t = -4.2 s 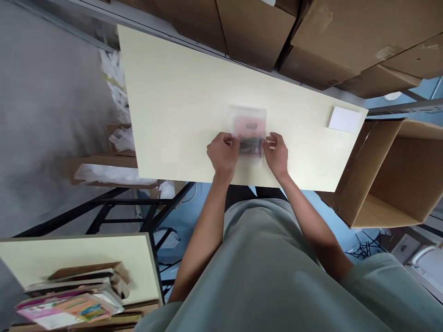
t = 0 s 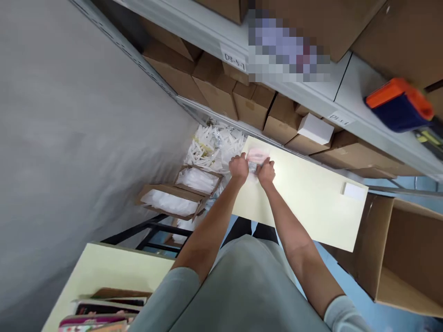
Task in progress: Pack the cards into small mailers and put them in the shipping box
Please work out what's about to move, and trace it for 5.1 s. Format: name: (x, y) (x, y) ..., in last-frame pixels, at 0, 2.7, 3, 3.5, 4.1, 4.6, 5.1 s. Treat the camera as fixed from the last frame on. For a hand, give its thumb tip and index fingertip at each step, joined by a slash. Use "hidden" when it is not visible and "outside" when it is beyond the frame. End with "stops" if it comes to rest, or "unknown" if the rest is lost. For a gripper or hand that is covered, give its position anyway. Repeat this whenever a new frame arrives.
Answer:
small cardboard mailer box with white label: hidden hidden hidden (336, 320) (335, 231) (327, 227) (350, 214)
right hand: (260, 165)/(267, 159) outside outside (346, 272)/(340, 259) (340, 236)/(332, 228) (333, 228)/(334, 226) (348, 216)/(342, 211)

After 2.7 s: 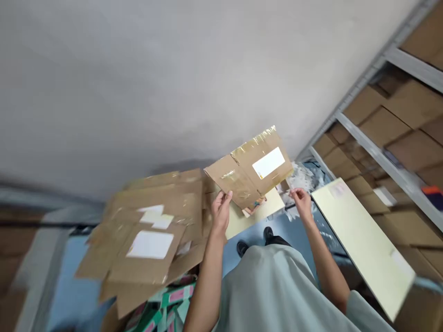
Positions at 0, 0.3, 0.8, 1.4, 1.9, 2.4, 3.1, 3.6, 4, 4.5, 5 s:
small cardboard mailer box with white label: hidden (340, 192) (398, 215) (394, 216) (390, 212) (403, 217) (411, 222) (403, 222) (392, 220) (386, 224) (393, 219)
right hand: (290, 190)/(291, 194) (357, 214)/(352, 213) (398, 242)/(393, 243) (392, 241)/(385, 240) (388, 230)/(388, 234) (399, 235)/(393, 234) (398, 238)/(404, 235) (398, 237)/(392, 235) (388, 235)/(382, 234) (386, 239)/(380, 238) (388, 233)/(386, 231)

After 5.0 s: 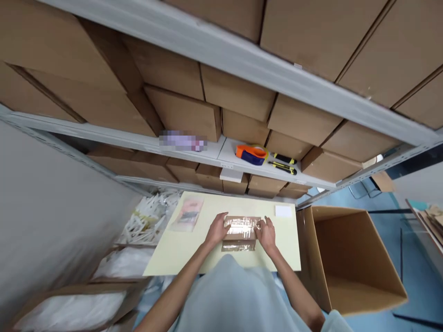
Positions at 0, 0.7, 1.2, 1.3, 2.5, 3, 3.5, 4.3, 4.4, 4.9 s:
orange and blue tape dispenser: (251, 155) (246, 152) (243, 197) (242, 207) (242, 237) (246, 238) (257, 240) (244, 225) stops
left hand: (230, 223)/(230, 214) (236, 168)/(244, 160) (234, 214)/(234, 210) (232, 224)/(232, 220) (238, 226)/(236, 229) (243, 232)/(244, 234) (232, 230)/(231, 232) (219, 227)/(220, 228) (219, 227)/(220, 228) (228, 227)/(225, 225)
right hand: (259, 225)/(257, 222) (250, 160)/(254, 153) (237, 206)/(241, 201) (235, 219)/(238, 211) (241, 251)/(244, 242) (245, 254)/(249, 247) (261, 251)/(264, 246) (240, 227)/(252, 227) stops

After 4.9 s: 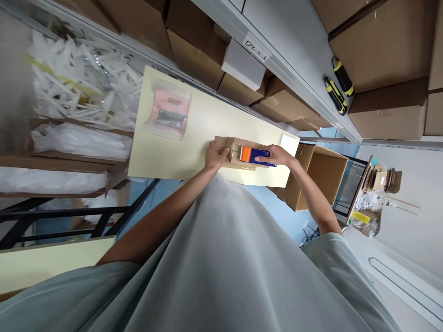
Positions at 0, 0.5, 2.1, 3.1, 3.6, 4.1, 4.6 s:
small cardboard mailer box with white label: (239, 153) (249, 159) (249, 160) (253, 172) (249, 161) (247, 158) (264, 154)
orange and blue tape dispenser: (255, 155) (255, 156) (279, 167) (307, 38) (310, 47) stops
left hand: (230, 148)/(224, 144) (235, 151)/(232, 149) (230, 151)/(227, 150) (290, 111)/(303, 98) (211, 158)/(206, 149) (233, 151)/(219, 153) (226, 152)/(225, 148)
right hand: (253, 160)/(263, 160) (253, 162)/(258, 159) (274, 167)/(277, 168) (309, 56)/(311, 46) (267, 159)/(270, 151) (252, 156)/(256, 154) (272, 163)/(270, 155)

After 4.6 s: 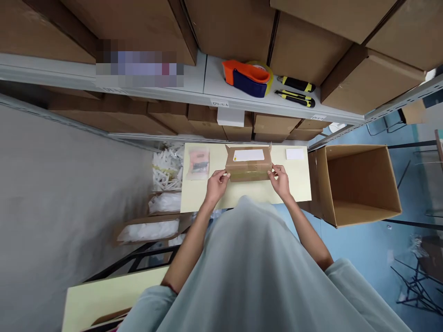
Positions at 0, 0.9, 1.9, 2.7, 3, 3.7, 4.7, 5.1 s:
pink card pack in clear bag: (199, 163) (199, 163) (199, 163) (199, 163) (199, 163) (197, 172) (251, 172) (249, 179)
small cardboard mailer box with white label: (248, 163) hidden (247, 169) (246, 174) (250, 175) stops

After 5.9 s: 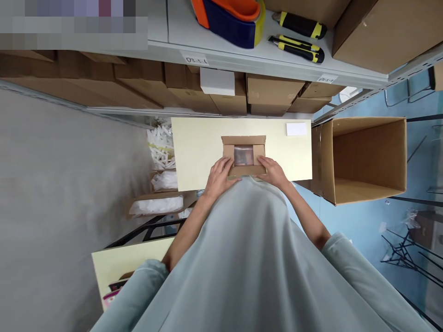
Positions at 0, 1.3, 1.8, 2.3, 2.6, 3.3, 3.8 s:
small cardboard mailer box with white label: (244, 158) (244, 155) (234, 156) (229, 158) stops
orange and blue tape dispenser: (230, 18) (230, 18) (230, 18) (214, 3) (218, 10) (240, 137) (238, 161)
left hand: (238, 175)/(235, 160) (224, 156)/(225, 155) (216, 142)/(222, 144) (201, 5)/outside (198, 71)/(205, 62) (220, 162)/(224, 157) (205, 169)/(201, 148)
right hand: (255, 173)/(256, 158) (263, 154)/(262, 154) (252, 140)/(249, 144) (222, 24)/outside (222, 41)/(225, 27) (228, 152)/(230, 143) (233, 181)/(238, 168)

